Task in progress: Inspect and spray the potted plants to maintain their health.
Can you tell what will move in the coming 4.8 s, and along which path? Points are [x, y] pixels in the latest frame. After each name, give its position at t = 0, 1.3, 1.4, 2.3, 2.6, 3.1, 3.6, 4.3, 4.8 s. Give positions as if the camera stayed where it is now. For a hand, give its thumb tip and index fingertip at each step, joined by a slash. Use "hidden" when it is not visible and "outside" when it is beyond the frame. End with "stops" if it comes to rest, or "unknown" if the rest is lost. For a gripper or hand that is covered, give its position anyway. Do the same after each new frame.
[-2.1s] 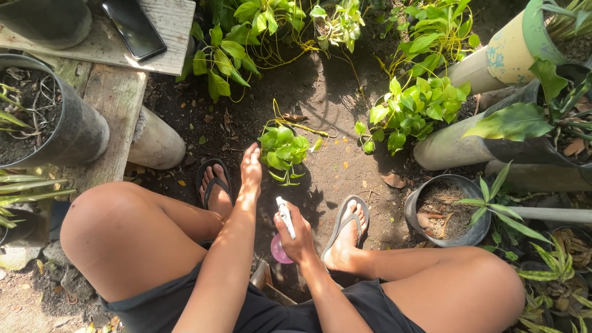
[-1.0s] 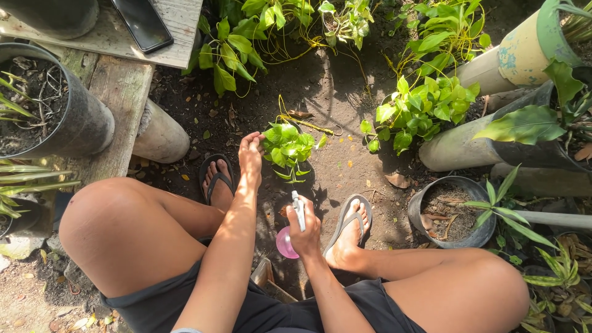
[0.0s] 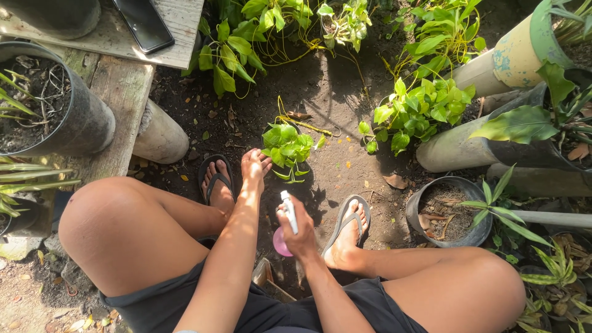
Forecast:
pink spray bottle with white nozzle: [286, 229] [306, 223] [305, 223] [287, 233] [283, 233] [285, 232] [298, 227] [305, 228] [307, 227]
small potted green pothos plant: [287, 148] [286, 148] [285, 148] [276, 154] stops
left hand: [257, 149]/[255, 149] [284, 166]/[276, 166] [284, 163]/[275, 166] [248, 158]/[268, 166] [247, 152]/[264, 155] [244, 148]/[270, 150] [234, 147]/[259, 149] [286, 186]/[278, 176] [286, 184]/[278, 164]
right hand: [280, 210]/[285, 197] [311, 206]/[316, 194] [310, 206]/[315, 195] [279, 213]/[283, 200] [274, 215]/[278, 200] [280, 213]/[284, 197] [296, 207]/[300, 193] [309, 206]/[315, 197] [307, 203]/[313, 193]

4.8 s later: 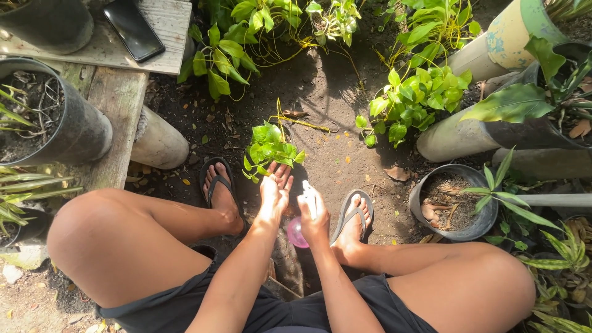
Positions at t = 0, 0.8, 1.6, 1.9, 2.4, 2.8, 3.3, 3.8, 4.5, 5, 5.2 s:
pink spray bottle with white nozzle: [302, 221] [289, 223] [269, 222] [282, 214] [276, 221] [283, 215] [297, 204] [384, 205] [407, 229] [400, 228] hidden
left hand: [282, 181]/[275, 162] [267, 183]/[269, 181] [233, 146]/[246, 146] [234, 144]/[239, 153] [220, 132]/[234, 132] [214, 128]/[229, 127] [250, 146]/[254, 146] [377, 201]/[372, 204] [415, 228]/[410, 233] [357, 139]/[358, 140] [286, 97]/[293, 98]
right hand: [300, 197]/[307, 187] [277, 202]/[281, 188] [264, 202]/[269, 189] [282, 193]/[285, 183] [274, 201]/[278, 188] [284, 193]/[288, 186] [298, 191]/[311, 180] [377, 201]/[383, 199] [398, 213]/[403, 208] [351, 150]/[353, 137] [307, 117]/[305, 104]

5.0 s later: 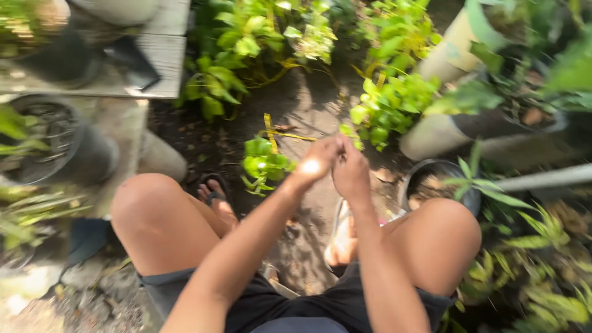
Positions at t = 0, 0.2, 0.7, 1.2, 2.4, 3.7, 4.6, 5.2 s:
small potted green pothos plant: [265, 163] [265, 163] [265, 163] [270, 164] [279, 179] [279, 175] [282, 175] [286, 175]
left hand: [344, 143]/[346, 144] [278, 109]/[284, 111] [242, 148]/[242, 152] [245, 141]/[245, 155] [277, 165]/[275, 162] [259, 171]/[265, 169] [284, 177]/[279, 175] [288, 182]/[284, 174]
right hand: [338, 152]/[339, 140] [297, 126]/[295, 114] [296, 149]/[296, 146] [284, 140]/[290, 147] [285, 170]/[283, 163] [264, 206]/[260, 171] [297, 174]/[295, 168] [290, 178]/[292, 175]

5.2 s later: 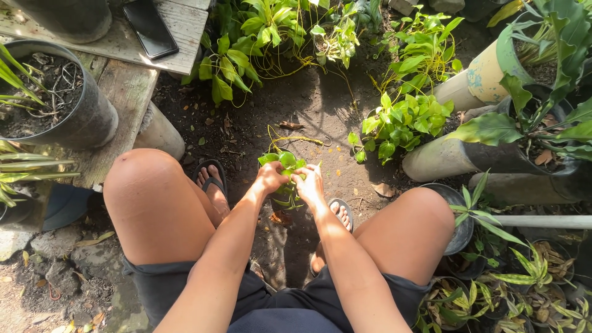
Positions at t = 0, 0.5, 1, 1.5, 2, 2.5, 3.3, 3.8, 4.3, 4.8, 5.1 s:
left hand: [289, 180]/[285, 172] [282, 172]/[281, 165] [292, 157]/[297, 155] [293, 163]/[293, 161] [290, 163]/[292, 161] [292, 162]/[291, 160] [285, 167]/[289, 164] [288, 173]/[287, 162] [270, 175]/[260, 165] [270, 175]/[264, 171] [265, 169]/[264, 169]
right hand: [292, 177]/[294, 174] [293, 176]/[294, 174] [312, 172]/[323, 163] [298, 169]/[304, 163] [302, 164]/[303, 164] [304, 166]/[315, 156] [289, 170]/[295, 165] [293, 171]/[299, 165] [288, 175]/[307, 163] [288, 183]/[297, 166] [289, 176]/[296, 163]

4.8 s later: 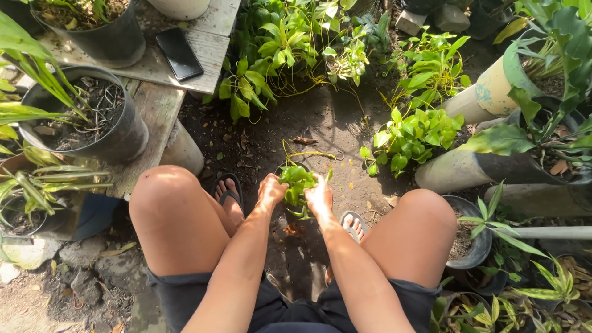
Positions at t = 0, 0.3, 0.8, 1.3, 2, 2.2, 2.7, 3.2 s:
left hand: [285, 186]/[279, 181] [280, 180]/[278, 180] [282, 183]/[279, 180] [281, 183]/[280, 182] [274, 192]/[267, 192] [293, 202]/[284, 199] [287, 191]/[285, 192] [282, 154]/[276, 160]
right hand: [302, 193]/[311, 177] [303, 186]/[310, 174] [303, 181]/[307, 177] [301, 185]/[305, 179] [297, 180]/[296, 179] [294, 191]/[294, 181] [298, 188]/[296, 186] [315, 157]/[314, 153]

